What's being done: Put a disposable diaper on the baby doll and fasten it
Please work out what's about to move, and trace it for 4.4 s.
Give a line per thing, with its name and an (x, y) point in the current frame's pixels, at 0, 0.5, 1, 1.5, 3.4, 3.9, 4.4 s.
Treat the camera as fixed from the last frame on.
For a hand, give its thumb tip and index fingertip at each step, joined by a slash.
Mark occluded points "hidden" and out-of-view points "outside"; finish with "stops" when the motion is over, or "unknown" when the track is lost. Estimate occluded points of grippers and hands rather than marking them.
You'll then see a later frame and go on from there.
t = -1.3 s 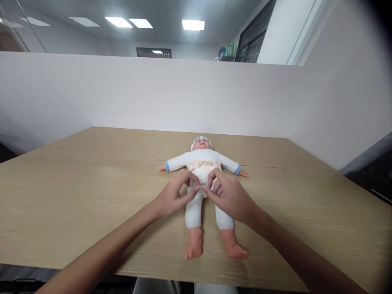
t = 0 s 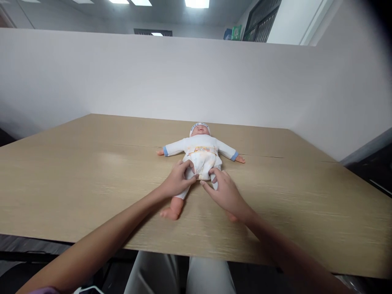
baby doll in white outfit: (201, 151) (201, 152) (201, 152) (201, 152) (212, 165) outside outside
white disposable diaper: (202, 164) (201, 164) (201, 166) (201, 166) (221, 185) outside outside
left hand: (198, 176)/(193, 173) (198, 173)/(189, 166) (196, 166)/(195, 169) (200, 171)/(198, 173) (188, 160)/(178, 155) unknown
right hand: (203, 182)/(207, 176) (211, 174)/(214, 173) (208, 174)/(210, 174) (208, 173)/(210, 175) (230, 158)/(227, 151) outside outside

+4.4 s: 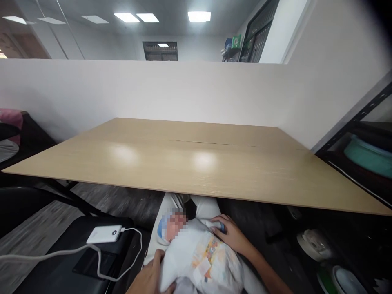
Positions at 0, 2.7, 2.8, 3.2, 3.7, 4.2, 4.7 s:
baby doll in white outfit: (193, 252) (187, 240) (187, 240) (185, 244) (186, 244) (185, 245) (185, 258)
white disposable diaper: (216, 266) hidden hidden (207, 207) (207, 206) stops
left hand: (172, 279)/(169, 258) (237, 279)/(234, 251) (236, 284)/(235, 254) outside/(233, 265) (234, 293)/(233, 262) outside/(237, 272) (144, 272)/(134, 256)

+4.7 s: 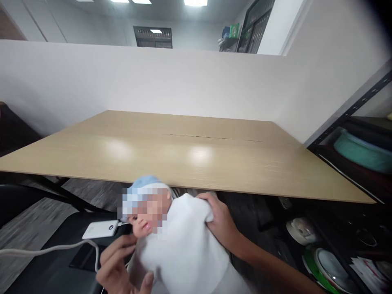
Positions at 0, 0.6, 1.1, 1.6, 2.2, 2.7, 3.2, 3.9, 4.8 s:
baby doll in white outfit: (184, 249) (209, 192) (204, 181) (201, 149) (199, 134) stops
white disposable diaper: (203, 196) (203, 196) (203, 196) (203, 196) (203, 196) (203, 196) (207, 215) (209, 211) (200, 200)
left hand: (142, 265)/(132, 250) (186, 180)/(181, 169) (177, 172)/(174, 167) (182, 142)/(177, 140) (178, 132)/(176, 128) (178, 137)/(175, 131) (202, 217)/(198, 224) (207, 234)/(209, 218) (196, 214)/(196, 206)
right hand: (204, 215)/(196, 201) (233, 176)/(230, 173) (232, 176)/(231, 172) (222, 147)/(220, 143) (217, 135)/(219, 131) (219, 143)/(226, 135) (227, 215)/(226, 211) unknown

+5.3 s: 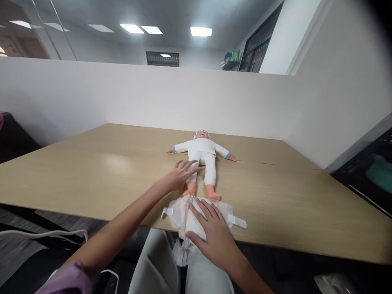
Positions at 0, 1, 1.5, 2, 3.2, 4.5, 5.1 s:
baby doll in white outfit: (202, 153) (202, 147) (203, 145) (203, 148) (201, 155) stops
white disposable diaper: (199, 222) (201, 197) (200, 176) (200, 177) (200, 177) (202, 166) (203, 174)
left hand: (182, 181)/(200, 170) (212, 144)/(216, 139) (211, 145)/(215, 139) (203, 169)/(210, 157) (192, 190)/(194, 176) (194, 151)/(192, 154) (217, 162)/(215, 157)
right hand: (189, 233)/(189, 204) (192, 176)/(192, 164) (201, 160)/(199, 160) unknown

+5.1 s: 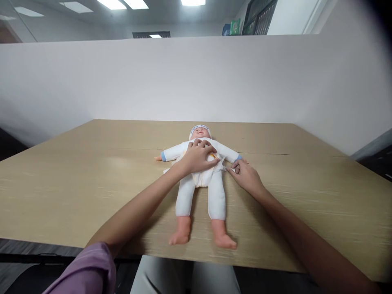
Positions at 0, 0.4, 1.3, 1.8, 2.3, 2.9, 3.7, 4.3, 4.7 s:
white disposable diaper: (203, 175) (203, 174) (201, 168) (195, 172) (197, 173) (201, 170) (201, 168) (201, 170) (200, 171)
left hand: (220, 160)/(216, 154) (220, 164)/(216, 152) (195, 155)/(196, 148) (175, 168)/(168, 169) (183, 150)/(174, 160) (187, 155)/(185, 153) (198, 184)/(188, 185) (194, 185)/(190, 186) (195, 182)/(186, 176)
right hand: (228, 168)/(234, 169) (230, 161)/(236, 170) (217, 169)/(210, 154) (187, 158)/(194, 159) (183, 161)/(192, 159) (192, 152)/(199, 154) (205, 186)/(208, 187) (204, 192)/(204, 186) (207, 181)/(215, 177)

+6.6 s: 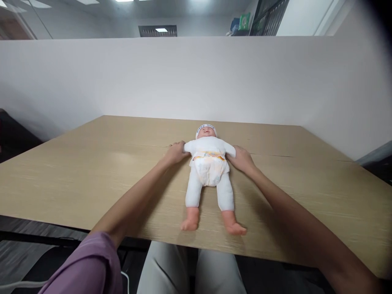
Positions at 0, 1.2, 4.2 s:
baby doll in white outfit: (208, 154) outside outside
white disposable diaper: (209, 170) outside (216, 281)
left hand: (190, 153)/(186, 147) outside outside
right hand: (227, 153)/(230, 151) outside/(223, 292) unknown

